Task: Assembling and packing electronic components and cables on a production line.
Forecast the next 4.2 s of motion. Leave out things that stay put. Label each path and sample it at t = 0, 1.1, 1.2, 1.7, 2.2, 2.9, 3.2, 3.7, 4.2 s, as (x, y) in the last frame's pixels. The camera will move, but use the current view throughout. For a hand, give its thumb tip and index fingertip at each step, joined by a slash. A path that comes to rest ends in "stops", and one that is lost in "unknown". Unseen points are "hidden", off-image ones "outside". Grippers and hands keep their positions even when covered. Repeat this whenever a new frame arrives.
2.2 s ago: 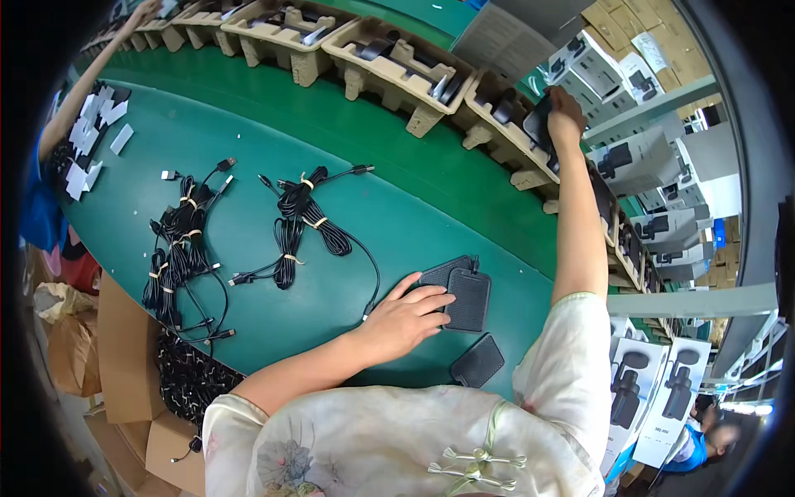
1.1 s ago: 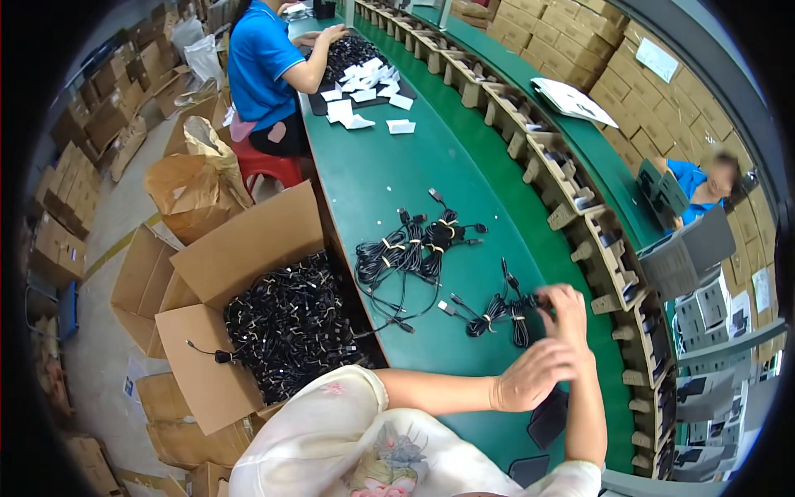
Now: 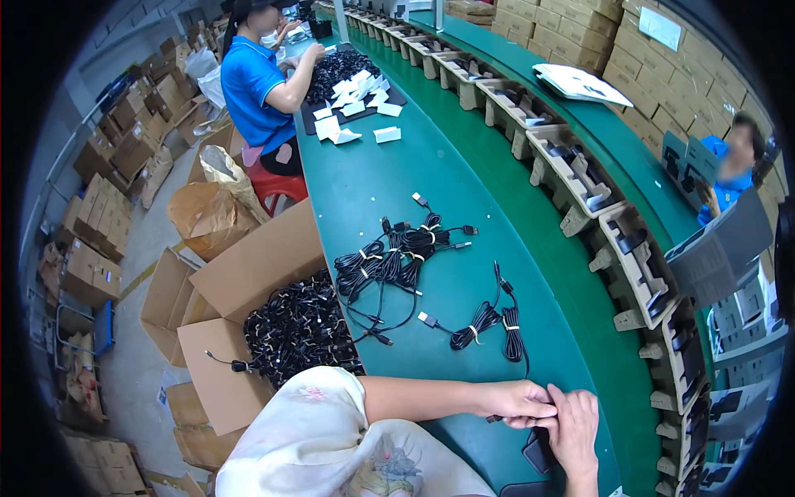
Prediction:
black rectangular pop filter: (538, 452) (538, 452) (538, 452) (538, 452) (538, 452) (538, 452) (538, 452) (538, 452) (630, 406)
bundled black USB cable: (547, 408) (575, 413) (626, 386) (689, 348) (685, 337) (690, 346) (694, 337) hidden hidden
left hand: (554, 408)/(547, 419) (547, 391)/(549, 389) (546, 390)/(548, 386) (545, 399)/(548, 394) (546, 398)/(547, 394) (541, 399)/(545, 387) (540, 399)/(546, 386) (539, 413)/(557, 398) (524, 427)/(545, 419)
right hand: (542, 416)/(552, 392) (578, 420)/(589, 397) (623, 399)/(635, 379) (699, 338)/(702, 339) (694, 325)/(695, 331) (688, 334)/(694, 340) (696, 337)/(698, 335) (576, 437)/(602, 395) (651, 410)/(655, 391)

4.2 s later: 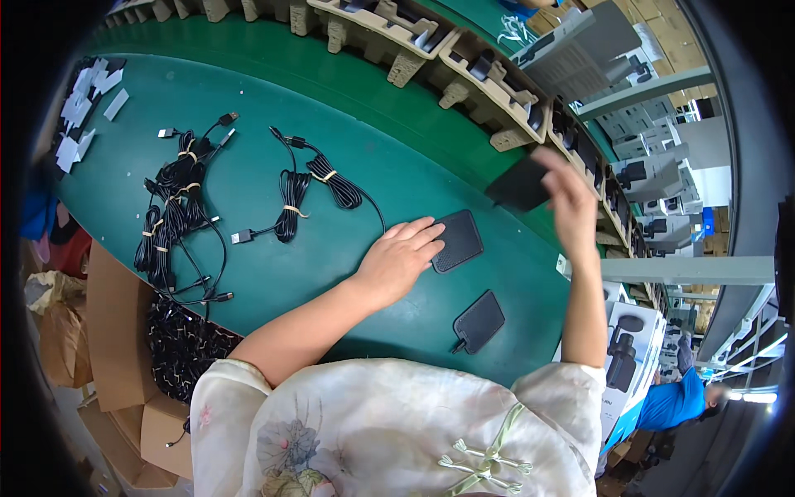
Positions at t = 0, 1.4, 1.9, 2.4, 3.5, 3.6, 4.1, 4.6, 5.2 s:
black rectangular pop filter: (520, 185) (541, 104) (535, 108) (535, 113) hidden hidden hidden hidden hidden
bundled black USB cable: (333, 180) (333, 180) (333, 180) (333, 180) (355, 156) (405, 136) (430, 206) (540, 109) (525, 106)
left hand: (424, 264)/(439, 244) (426, 268)/(439, 249) (422, 270)/(437, 249) (423, 269)/(438, 249) (453, 252)/(459, 227) (451, 233)/(454, 215) (433, 221)/(440, 208) (424, 240)/(428, 216) (425, 240)/(425, 219)
right hand: (549, 180)/(541, 159) (553, 74)/(555, 80) (545, 81)/(547, 84) (542, 93)/(551, 81) (360, 147)/(357, 142) (410, 122)/(394, 128) (439, 211)/(438, 195) (548, 92)/(552, 89) (524, 88)/(532, 92)

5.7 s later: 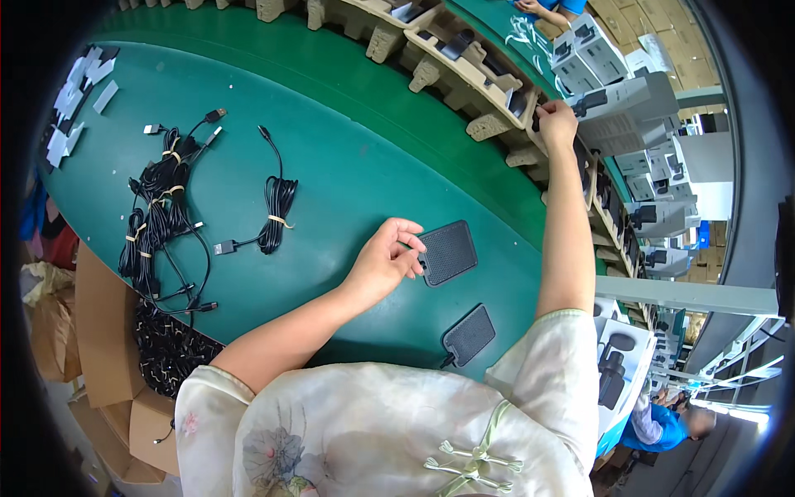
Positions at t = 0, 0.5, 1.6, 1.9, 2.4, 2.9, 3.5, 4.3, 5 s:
black rectangular pop filter: (447, 252) (447, 252) (452, 226) (427, 209) (552, 95) hidden hidden hidden hidden
bundled black USB cable: (277, 216) (277, 216) (277, 216) (277, 216) (277, 216) (277, 216) (386, 122) (534, 85) (508, 81)
left hand: (415, 254)/(419, 232) (414, 248)/(420, 228) (436, 253)/(431, 231) (410, 213)/(412, 215) (422, 238)/(418, 221) (425, 237)/(422, 215) (423, 205)/(426, 197) (411, 218)/(398, 186) (405, 224)/(403, 208)
right hand: (538, 109)/(545, 109) (546, 112)/(548, 108) (474, 230)/(464, 214) (447, 181)/(447, 171) (577, 85)/(575, 78) (454, 90)/(448, 69) (395, 138)/(381, 129) (534, 78)/(535, 81) (501, 75)/(510, 82)

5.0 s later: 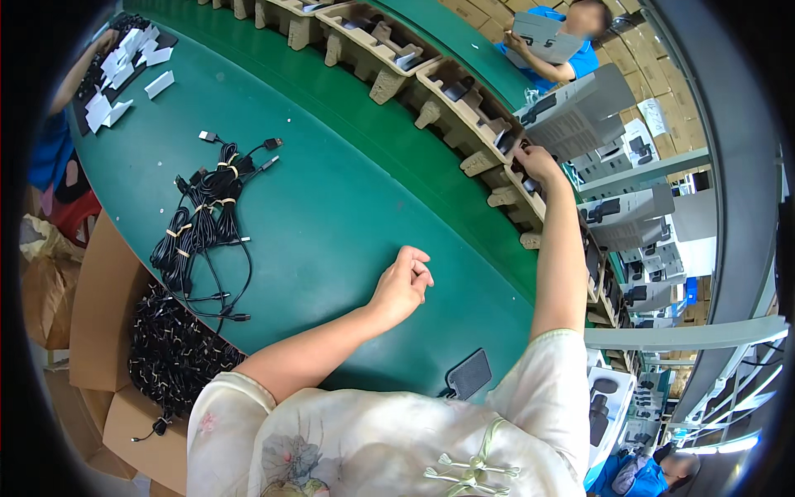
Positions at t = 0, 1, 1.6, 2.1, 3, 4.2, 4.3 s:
black rectangular pop filter: (468, 374) (466, 375) (470, 313) (528, 165) hidden hidden hidden
bundled black USB cable: (229, 170) (229, 170) (229, 170) (229, 170) (229, 170) (462, 238) (479, 233)
left hand: (424, 274)/(424, 260) (426, 282)/(430, 272) (458, 316)/(457, 301) (432, 277)/(426, 261) (441, 282)/(435, 269) (425, 240)/(425, 224) (424, 242)/(422, 235)
right hand: (516, 149)/(523, 155) (447, 395)/(475, 346) (492, 335)/(500, 316) (539, 165)/(546, 166) (422, 105)/(416, 91) (470, 221)/(461, 215) (489, 216)/(475, 211)

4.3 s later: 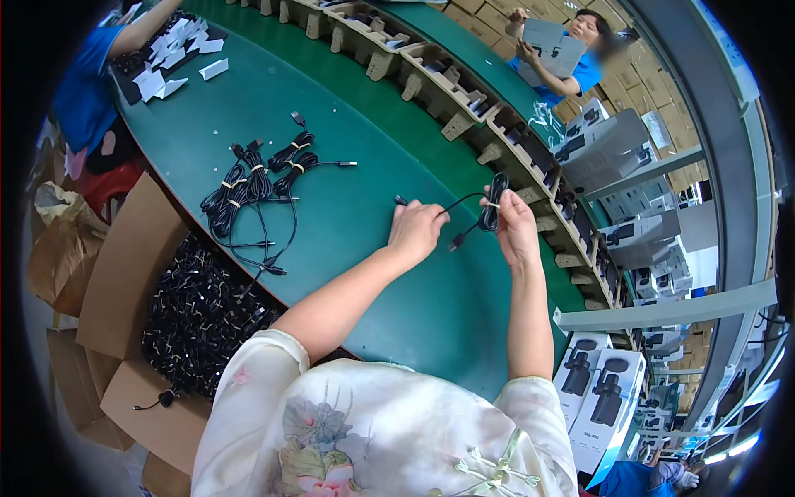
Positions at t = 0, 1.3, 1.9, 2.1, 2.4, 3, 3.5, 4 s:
bundled black USB cable: (493, 204) (547, 123) hidden hidden hidden hidden hidden hidden
left hand: (445, 218)/(443, 214) (449, 227)/(453, 241) (445, 228)/(449, 242) (443, 228)/(447, 242) (440, 228)/(444, 241) (435, 224)/(436, 236) (440, 229)/(433, 253) (493, 313)/(479, 320)
right hand: (501, 193)/(488, 191) (549, 130)/(554, 129) (524, 127)/(525, 131) (511, 128)/(514, 135) (511, 142)/(517, 145) (513, 158)/(520, 148) (556, 407)/(572, 396) outside

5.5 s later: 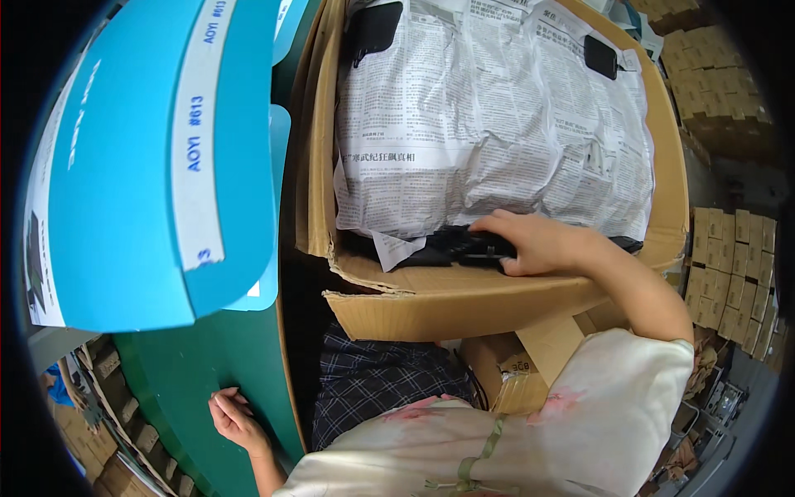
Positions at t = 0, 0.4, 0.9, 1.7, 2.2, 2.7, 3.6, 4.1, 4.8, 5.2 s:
stack of black pop filters: (478, 245) (463, 248) (509, 209) (556, 217) (527, 219) (529, 224) (530, 205) (530, 205) hidden hidden
crumpled newspaper sheet: (491, 124) (491, 124) (491, 124) (491, 124) (491, 124) (491, 124) (491, 124) (538, 119) (666, 143) outside
left hand: (217, 394)/(235, 392) (215, 393)/(234, 394) (215, 390)/(234, 391) (217, 387)/(234, 386) (218, 387)/(237, 386) (219, 387)/(237, 385) (218, 384)/(237, 382) (217, 380)/(236, 376) stops
right hand: (504, 269)/(479, 228) (490, 263)/(471, 231) (524, 215)/(506, 184) (582, 242)/(575, 205) (568, 246)/(558, 212) (568, 229)/(556, 207) (453, 107)/(477, 58) (435, 143)/(454, 123) (678, 70)/(664, 52) unknown

